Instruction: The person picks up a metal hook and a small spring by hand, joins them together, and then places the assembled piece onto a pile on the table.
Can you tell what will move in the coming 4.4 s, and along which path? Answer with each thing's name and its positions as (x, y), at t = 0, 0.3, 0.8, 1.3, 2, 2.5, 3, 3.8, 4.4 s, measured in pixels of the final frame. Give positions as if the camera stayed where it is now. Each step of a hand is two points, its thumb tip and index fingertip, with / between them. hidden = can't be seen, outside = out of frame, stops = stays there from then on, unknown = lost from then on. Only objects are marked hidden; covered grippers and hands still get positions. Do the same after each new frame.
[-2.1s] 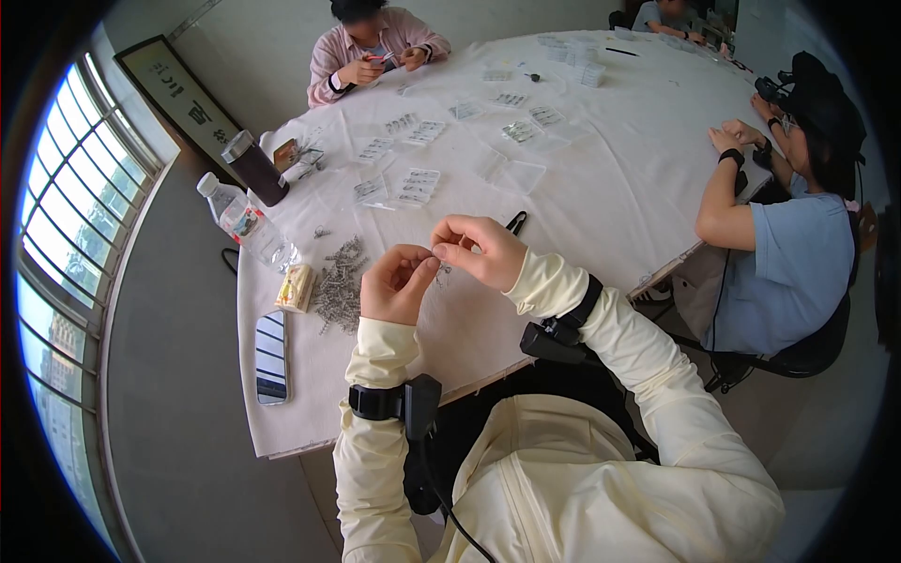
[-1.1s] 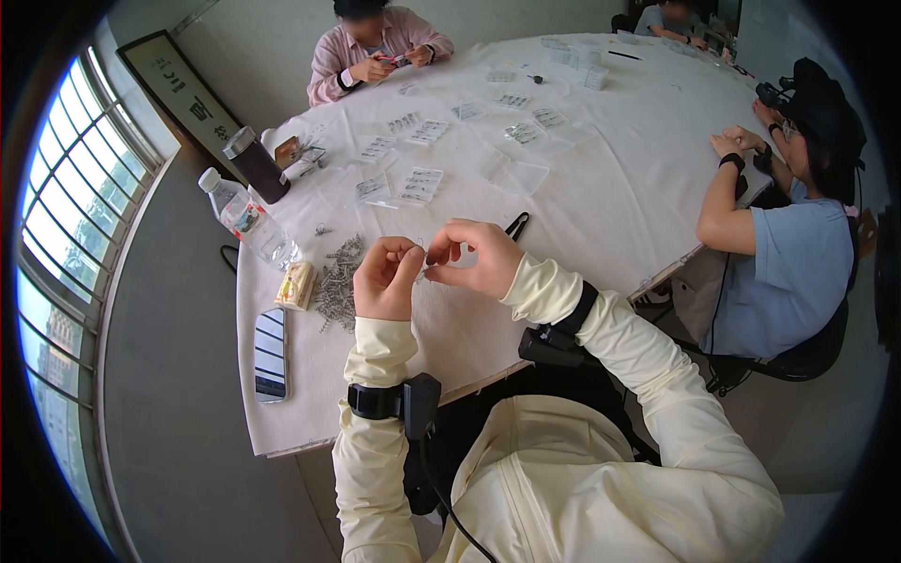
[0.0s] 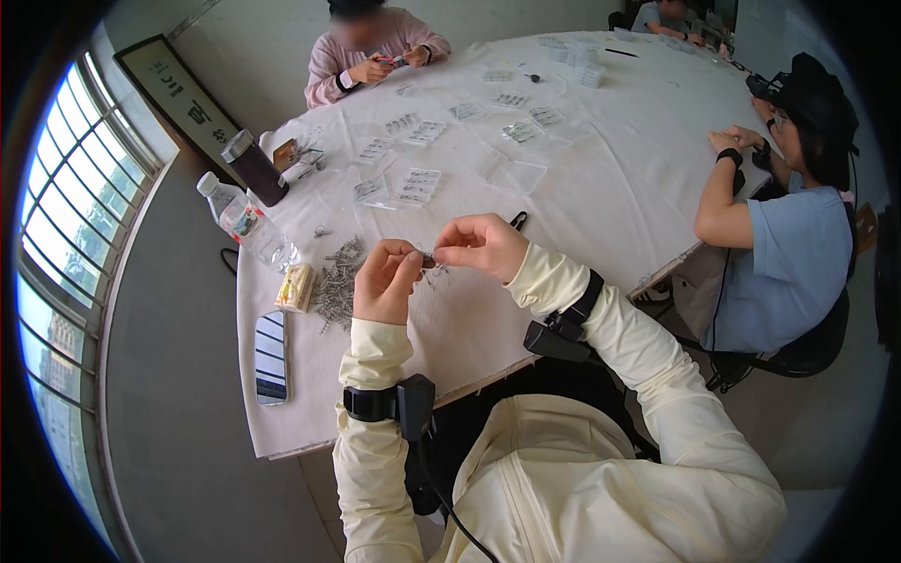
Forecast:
right hand: (438, 255)/(436, 254) (440, 257)/(434, 258) (437, 267)/(431, 263) (440, 266)/(432, 266) (436, 267)/(428, 252) (434, 265)/(433, 260) (435, 268)/(428, 261) (450, 259)/(460, 279) (456, 261)/(453, 259)

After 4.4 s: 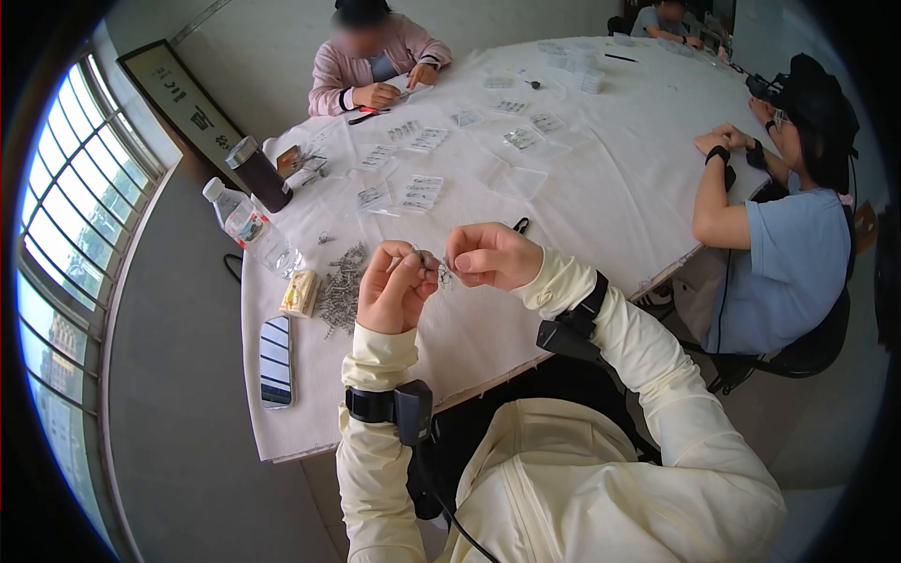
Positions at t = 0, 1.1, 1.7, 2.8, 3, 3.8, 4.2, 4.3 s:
left hand: (410, 258)/(412, 255) (408, 259)/(412, 254) (417, 258)/(419, 255) (412, 255)/(412, 252) (418, 256)/(417, 253) (426, 260)/(423, 257) (432, 261)/(429, 256) (434, 263)/(431, 259)

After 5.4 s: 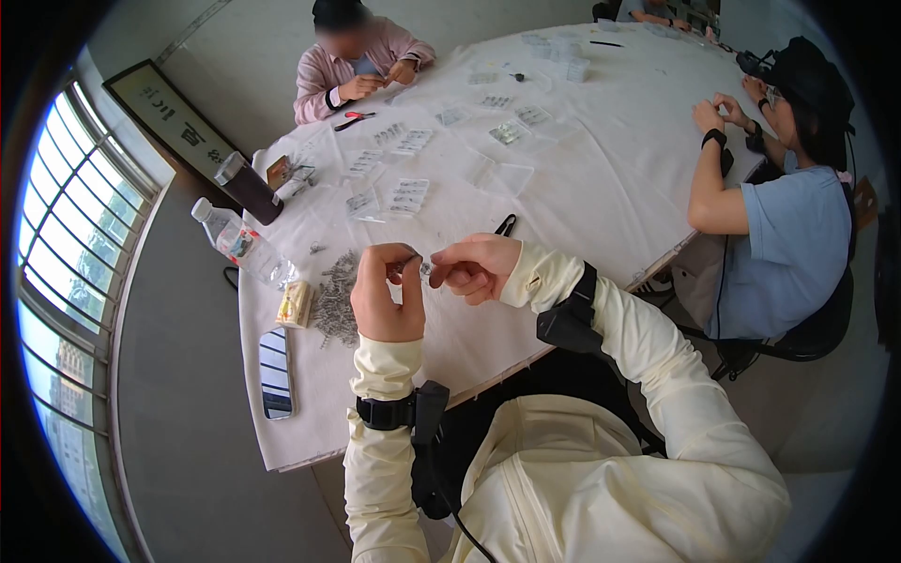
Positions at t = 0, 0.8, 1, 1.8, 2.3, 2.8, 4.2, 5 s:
right hand: (436, 255)/(440, 283) (443, 253)/(447, 268) (438, 252)/(438, 258) (433, 247)/(433, 247) stops

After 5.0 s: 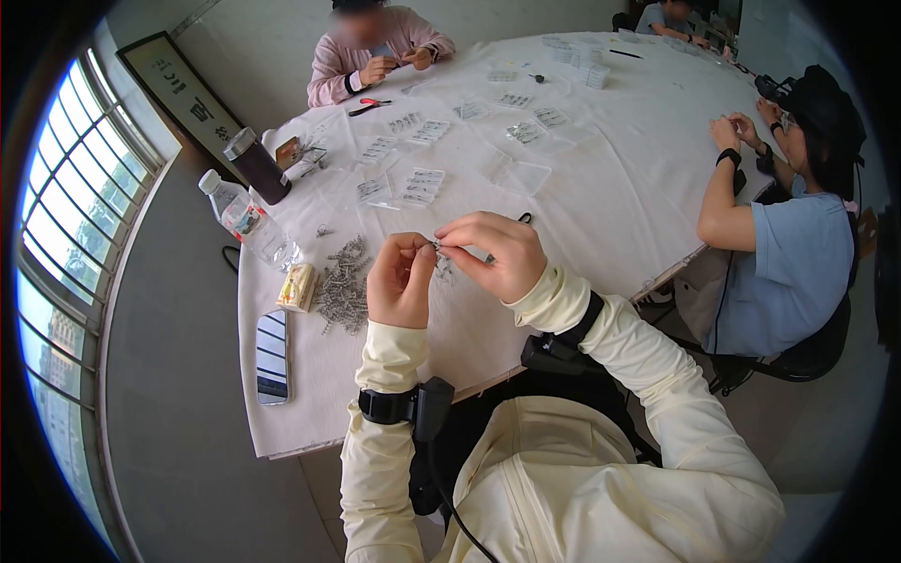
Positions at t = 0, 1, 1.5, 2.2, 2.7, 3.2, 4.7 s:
right hand: (450, 250)/(452, 239) (457, 253)/(457, 247) (456, 251)/(454, 244) (454, 254)/(457, 246) (452, 264)/(468, 249) (459, 250)/(445, 241) (455, 244)/(452, 242)

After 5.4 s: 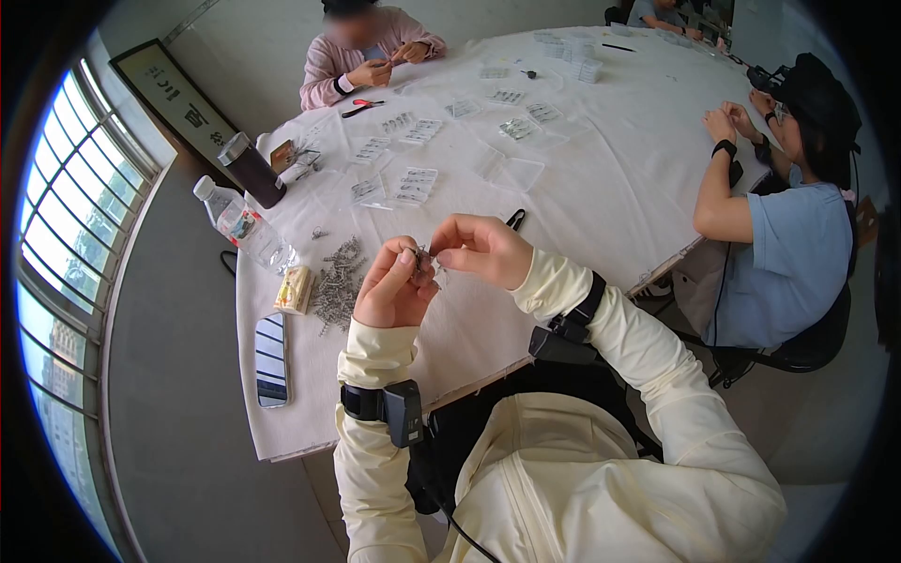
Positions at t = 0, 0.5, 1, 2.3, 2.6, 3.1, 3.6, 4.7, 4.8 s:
left hand: (405, 253)/(411, 246) (411, 254)/(416, 248) (412, 256)/(417, 248) (428, 259)/(434, 257) (434, 261)/(440, 258) (407, 249)/(411, 249) (408, 250)/(413, 247) (426, 252)/(426, 251) (427, 252)/(428, 251)
right hand: (441, 263)/(434, 256) (440, 261)/(433, 252) (444, 250)/(440, 246) (446, 252)/(445, 253) (447, 253)/(448, 252) (444, 266)/(433, 260) (434, 273)/(427, 261) (444, 245)/(444, 244) (444, 245)/(447, 243)

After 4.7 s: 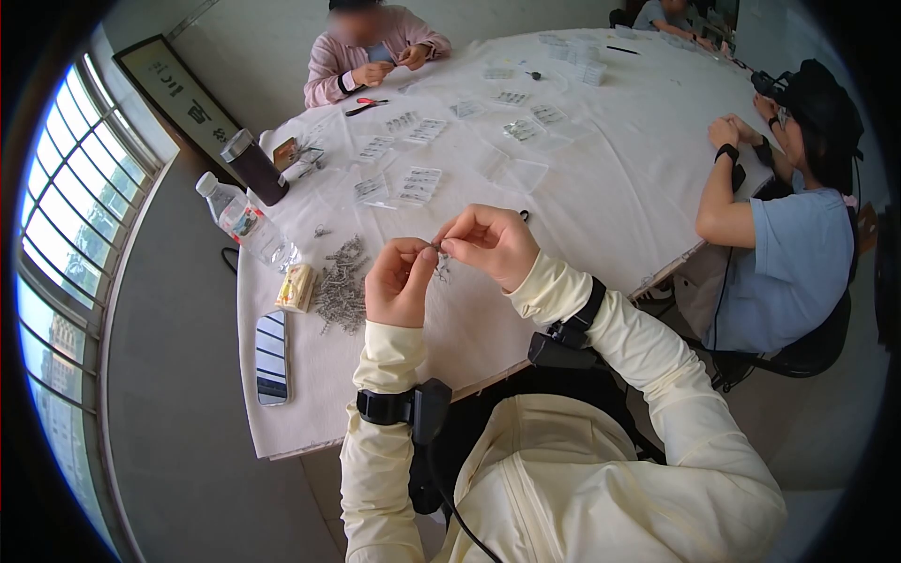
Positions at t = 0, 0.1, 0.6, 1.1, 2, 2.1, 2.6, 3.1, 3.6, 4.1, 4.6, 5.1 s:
right hand: (449, 246)/(448, 244) (449, 245)/(452, 244) (449, 246)/(450, 239) (453, 245)/(455, 241) (447, 250)/(447, 239) (448, 249)/(447, 241) (447, 254)/(445, 245) (447, 259)/(450, 241) (447, 261)/(451, 247) (452, 252)/(452, 234) (454, 256)/(455, 233) (453, 255)/(459, 225)

